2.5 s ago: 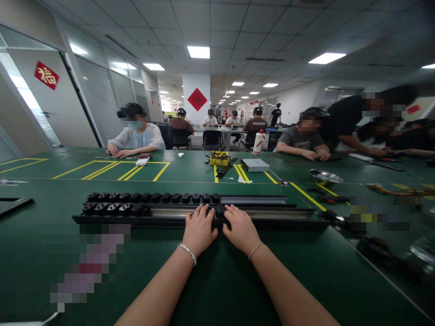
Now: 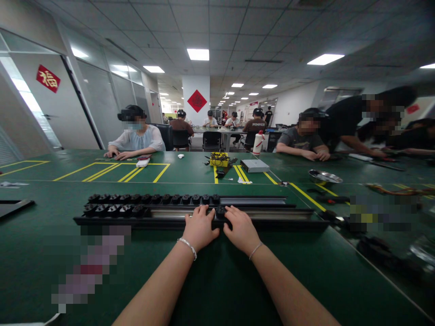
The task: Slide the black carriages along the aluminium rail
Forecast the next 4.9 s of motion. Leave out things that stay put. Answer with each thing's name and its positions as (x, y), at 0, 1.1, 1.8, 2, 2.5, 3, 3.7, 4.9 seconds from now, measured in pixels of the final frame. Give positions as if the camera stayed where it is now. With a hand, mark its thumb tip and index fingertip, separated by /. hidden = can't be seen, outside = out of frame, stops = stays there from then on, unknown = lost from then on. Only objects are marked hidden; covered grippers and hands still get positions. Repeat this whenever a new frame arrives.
right hand: (227, 224)/(222, 217) (227, 225)/(223, 215) (230, 223)/(224, 217) (229, 223)/(224, 216) (229, 224)/(224, 217) (229, 224)/(225, 215) (232, 228)/(228, 216) (238, 230)/(230, 215)

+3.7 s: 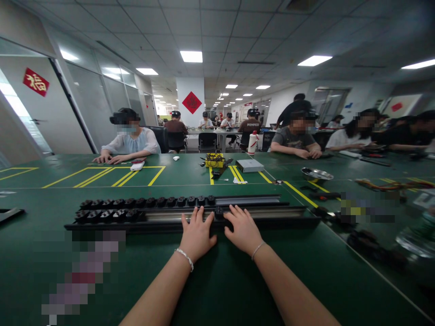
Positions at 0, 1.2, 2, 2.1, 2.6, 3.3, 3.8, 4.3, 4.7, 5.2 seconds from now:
right hand: (227, 228)/(223, 217) (234, 230)/(225, 215) stops

